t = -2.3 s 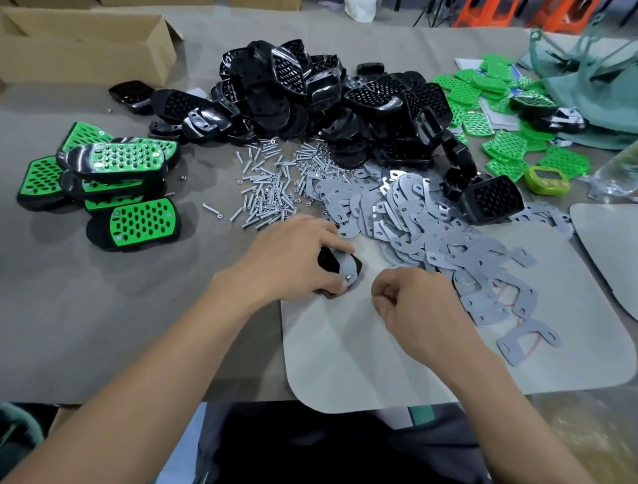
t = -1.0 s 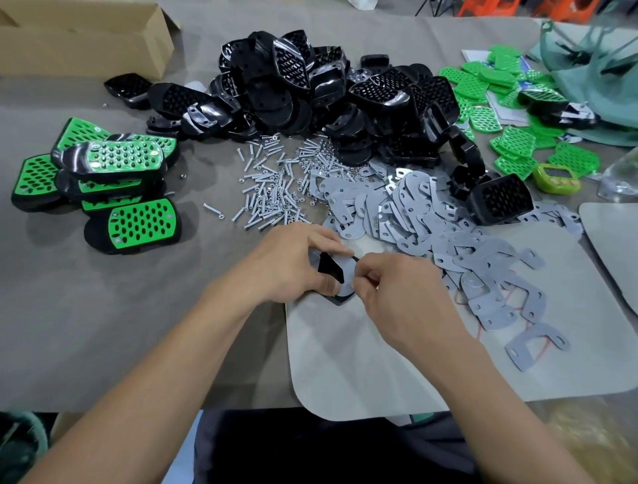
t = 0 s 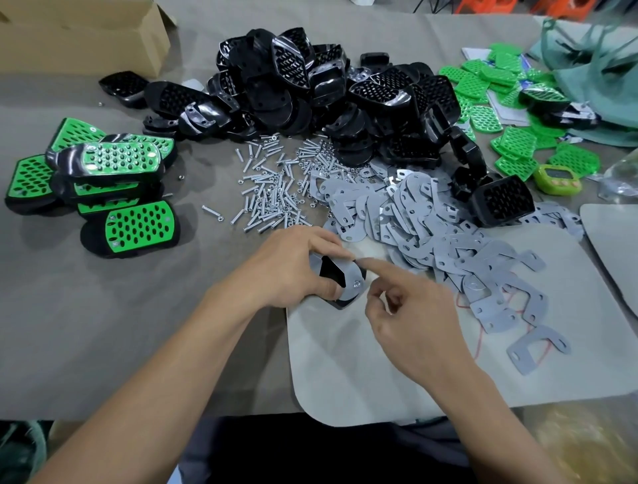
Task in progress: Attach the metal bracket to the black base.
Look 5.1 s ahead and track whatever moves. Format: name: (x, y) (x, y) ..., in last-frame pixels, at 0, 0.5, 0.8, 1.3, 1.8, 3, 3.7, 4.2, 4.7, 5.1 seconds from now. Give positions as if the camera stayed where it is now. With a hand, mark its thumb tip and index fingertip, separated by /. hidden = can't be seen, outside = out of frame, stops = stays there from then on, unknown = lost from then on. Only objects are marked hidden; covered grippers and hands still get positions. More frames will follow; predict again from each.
black base with grey metal bracket and green pad: (338, 276) (340, 277) (339, 276) (340, 276) (333, 272) (308, 277) (308, 276) (308, 276) (308, 276) (293, 276)
left hand: (342, 291)/(354, 253) (340, 291)/(352, 254) (339, 291)/(351, 253) (338, 291)/(351, 253) (361, 286)/(334, 238) (320, 308)/(313, 251) (323, 306)/(314, 251) (325, 301)/(313, 250) (325, 301)/(314, 250) (320, 307)/(308, 255)
right hand: (373, 300)/(353, 273) (369, 302)/(370, 305) (363, 306)/(358, 293) (364, 311)/(362, 302) (360, 285)/(356, 267) (327, 284)/(306, 269) (320, 286)/(302, 267) (309, 291)/(295, 263) (307, 289)/(292, 264) (299, 270)/(304, 262)

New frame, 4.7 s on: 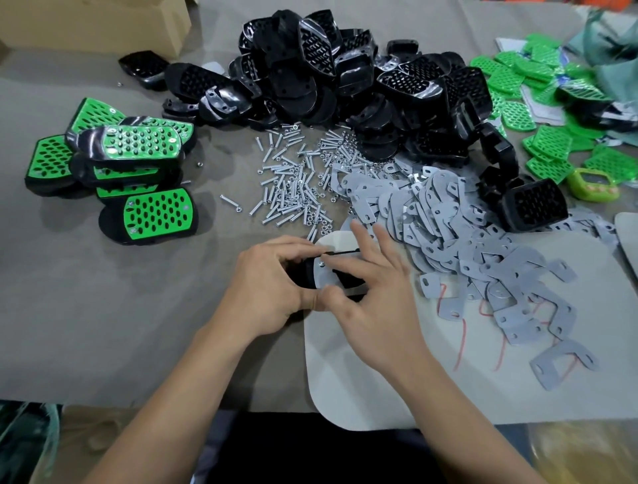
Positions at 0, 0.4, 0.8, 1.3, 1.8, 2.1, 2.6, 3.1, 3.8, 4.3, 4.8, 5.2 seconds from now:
black base with grey metal bracket and green pad: (328, 274) (311, 273) (296, 272) (304, 272) (302, 273) (297, 272) (291, 270) (302, 273) stops
left hand: (346, 302)/(335, 248) (338, 307)/(327, 252) (319, 296)/(327, 274) (332, 303)/(329, 255) (330, 305)/(327, 257) (315, 297)/(326, 261) (314, 295)/(325, 262) (330, 307)/(329, 259) stops
right hand: (327, 288)/(312, 261) (319, 268)/(324, 260) (316, 256)/(308, 253) (320, 269)/(314, 258) (324, 264)/(320, 259) (322, 267)/(315, 261) (310, 259)/(314, 281) (327, 261)/(321, 254) (324, 267)/(316, 256) (324, 261)/(319, 262) (317, 271)/(318, 258) (320, 261)/(321, 260)

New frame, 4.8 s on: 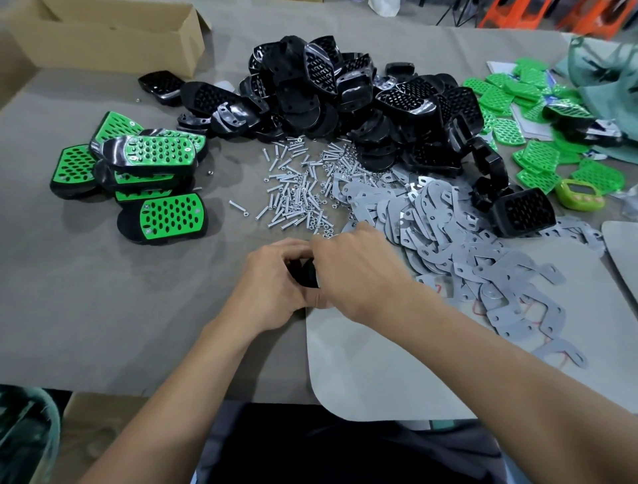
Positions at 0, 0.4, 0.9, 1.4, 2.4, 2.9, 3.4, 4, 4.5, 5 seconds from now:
black base with grey metal bracket and green pad: (306, 272) (304, 272) (306, 271) (306, 272) (303, 273) (316, 277) (354, 275) stops
left hand: (335, 303)/(331, 255) (335, 303)/(332, 256) (333, 305)/(330, 256) (334, 306)/(327, 255) (327, 304)/(326, 256) (335, 304)/(326, 254) (368, 292)/(365, 249) stops
right hand: (319, 271)/(320, 258) (322, 261)/(323, 259) (321, 271)/(317, 263) (316, 271)/(325, 264) (323, 271)/(319, 266) (321, 263)/(332, 263) (378, 278)/(373, 268) (403, 281)/(370, 274) (388, 293)/(382, 289) (397, 289)/(391, 288)

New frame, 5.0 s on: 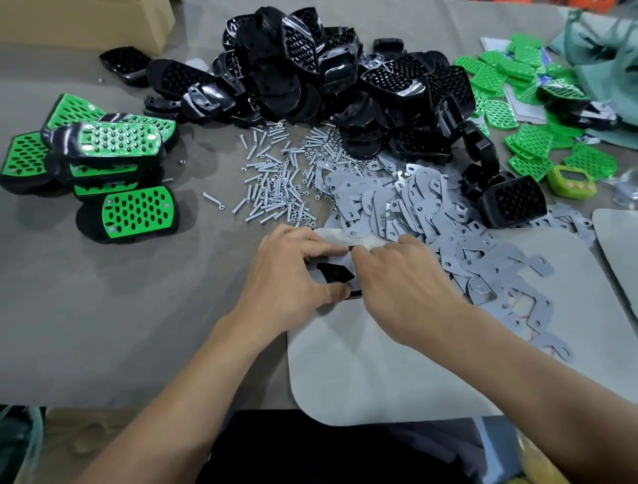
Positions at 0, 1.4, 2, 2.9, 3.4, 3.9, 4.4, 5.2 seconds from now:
black base with grey metal bracket and green pad: (335, 272) (331, 276) (314, 242) (322, 234) (325, 235) (328, 230) (321, 229) (323, 235)
left hand: (352, 289)/(347, 245) (332, 309)/(321, 202) (332, 256)/(330, 191) (342, 260)/(330, 179) (349, 267)/(344, 183) (343, 258)/(346, 188) (336, 261)/(337, 184) (334, 275)/(345, 194)
right hand: (382, 286)/(376, 285) (357, 304)/(338, 262) (316, 302)/(321, 235) (347, 238)/(365, 262) (352, 238)/(342, 254) (350, 228)/(356, 248) (341, 238)/(343, 250) (347, 244)/(347, 264)

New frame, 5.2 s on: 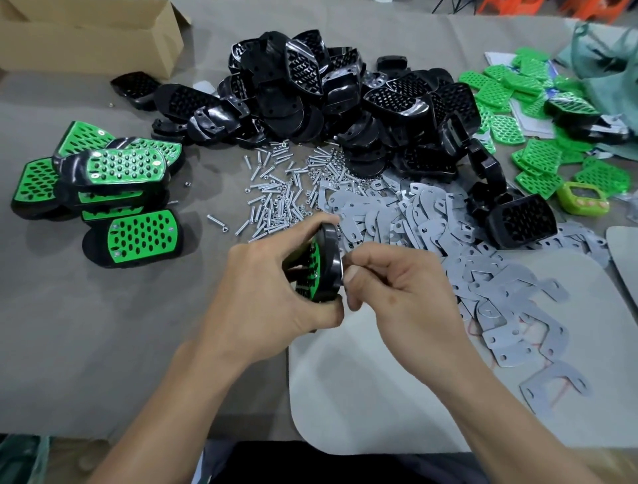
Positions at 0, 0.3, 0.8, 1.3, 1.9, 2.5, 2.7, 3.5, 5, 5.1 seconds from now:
black base with grey metal bracket and green pad: (323, 264) (323, 266) (328, 269) (324, 270) (315, 288) (328, 286) (331, 287) (327, 289) (311, 295) (309, 293)
left hand: (335, 305)/(346, 222) (339, 306)/(343, 218) (339, 311)/(350, 223) (331, 303)/(350, 228) (326, 325)/(354, 240) (331, 326)/(358, 235) (332, 326)/(358, 235) (329, 328)/(357, 244) (308, 335)/(342, 252) (306, 331)/(339, 251)
right hand: (348, 274)/(348, 295) (348, 269)/(354, 307) (349, 284)/(367, 309) (363, 254)/(366, 262) (346, 273)/(369, 291) (356, 270)/(346, 281) (351, 270)/(344, 287) (355, 271)/(347, 290) (331, 292)/(332, 303) (334, 284)/(328, 302)

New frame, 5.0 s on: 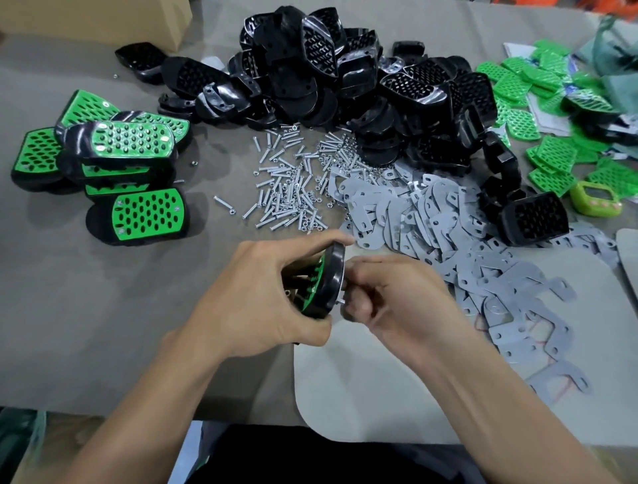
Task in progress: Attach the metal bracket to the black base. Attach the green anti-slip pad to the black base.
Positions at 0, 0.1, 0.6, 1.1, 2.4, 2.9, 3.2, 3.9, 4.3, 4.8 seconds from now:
black base with grey metal bracket and green pad: (323, 282) (320, 281) (314, 275) (323, 261) (303, 256) (158, 221) (109, 207) stops
black perforated plastic base: (318, 46) (318, 46) (318, 46) (318, 46) (318, 46) (318, 46) (318, 46) (318, 46) (310, 37) (334, 82)
left hand: (318, 322)/(357, 240) (316, 319)/(353, 239) (310, 313)/(344, 232) (325, 298)/(340, 200) (304, 274)/(317, 227) (115, 233)/(95, 210) (75, 228)/(51, 210) (259, 161)/(238, 123) (294, 102)/(266, 55) (336, 88)/(337, 74)
right hand: (342, 280)/(343, 292) (344, 273)/(339, 290) (338, 267)/(331, 282) (341, 258)/(342, 272) (324, 256)/(319, 263) (171, 229)/(157, 230) (168, 215)/(166, 188) (308, 113)/(318, 80) (295, 57)/(321, 36) (354, 119)/(347, 67)

